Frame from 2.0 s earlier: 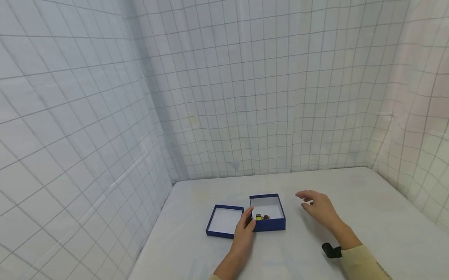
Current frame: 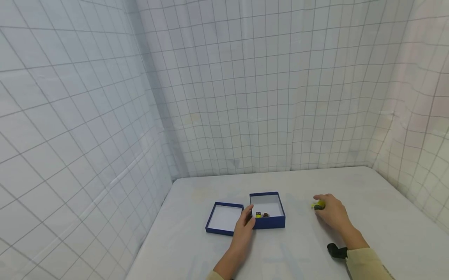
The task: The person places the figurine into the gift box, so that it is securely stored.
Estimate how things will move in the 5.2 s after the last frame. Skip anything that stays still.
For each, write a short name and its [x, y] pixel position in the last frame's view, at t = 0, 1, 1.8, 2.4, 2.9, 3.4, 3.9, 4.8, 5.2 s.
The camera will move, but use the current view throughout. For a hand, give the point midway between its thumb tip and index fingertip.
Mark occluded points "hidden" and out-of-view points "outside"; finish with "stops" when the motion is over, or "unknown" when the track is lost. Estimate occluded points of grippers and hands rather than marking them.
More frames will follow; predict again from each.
small yellow minion figurine: [319, 205] [318, 203] [318, 200] [314, 199] [311, 200] [305, 201] [301, 202] [296, 200] [293, 200]
right hand: [308, 204] [308, 203] [307, 197] [302, 196] [299, 198] [294, 202] [291, 204] [289, 207] [286, 206]

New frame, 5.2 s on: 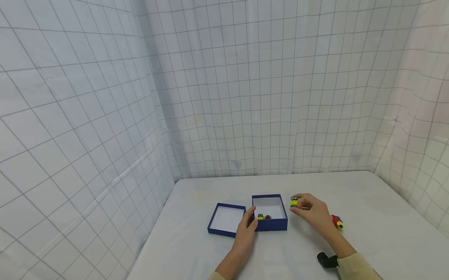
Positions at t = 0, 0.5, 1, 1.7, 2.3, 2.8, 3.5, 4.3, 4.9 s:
small yellow minion figurine: [295, 202] [292, 203] [291, 203] [286, 201] [282, 202] [276, 205] [276, 209] [276, 214] [275, 215]
right hand: [287, 208] [282, 200] [281, 202] [276, 200] [274, 198] [268, 200] [268, 204] [267, 209] [266, 213]

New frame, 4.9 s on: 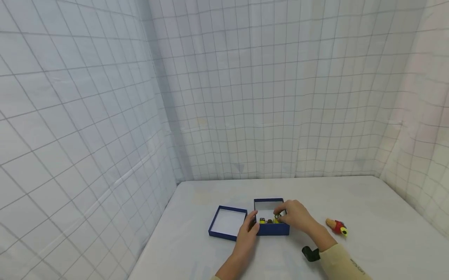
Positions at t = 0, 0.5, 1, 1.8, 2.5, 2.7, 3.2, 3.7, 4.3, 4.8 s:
right hand: [268, 217] [270, 218] [272, 216] [272, 211] [278, 208] [281, 208] [290, 208] [299, 209] [311, 209] [316, 213]

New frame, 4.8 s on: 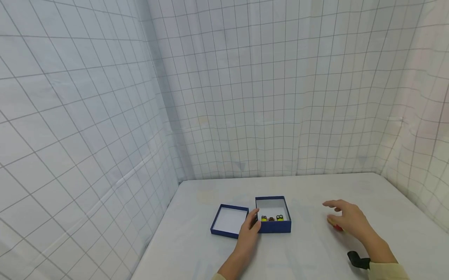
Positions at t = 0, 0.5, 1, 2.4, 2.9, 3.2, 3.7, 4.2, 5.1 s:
red, tan and yellow figurine: [337, 226] [337, 226] [337, 223] [328, 219] [322, 217] [319, 215] [316, 213] [312, 211] [306, 207]
right hand: [318, 211] [318, 215] [322, 218] [315, 222] [309, 219] [306, 216] [302, 213] [297, 211] [294, 206]

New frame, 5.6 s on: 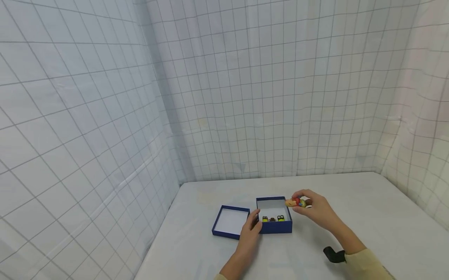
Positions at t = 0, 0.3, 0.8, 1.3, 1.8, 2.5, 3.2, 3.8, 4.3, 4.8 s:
red, tan and yellow figurine: [297, 203] [292, 202] [285, 203] [278, 204] [274, 205] [273, 207] stops
right hand: [286, 203] [282, 202] [275, 203] [269, 204] [265, 206] [264, 210] [266, 209] [266, 209] [266, 208] [268, 206]

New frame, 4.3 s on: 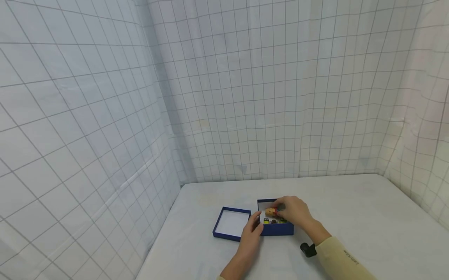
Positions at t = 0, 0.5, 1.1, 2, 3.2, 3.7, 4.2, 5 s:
blue box lid with white interior: [232, 224] [232, 224] [232, 224] [232, 224] [232, 223] [231, 224] [229, 220] [232, 211]
left hand: [254, 216] [254, 215] [243, 206] [220, 205] [211, 218] [212, 217] [209, 214] [210, 209]
right hand: [268, 210] [270, 207] [268, 203] [250, 207] [230, 228] [230, 226] [231, 220] [240, 209]

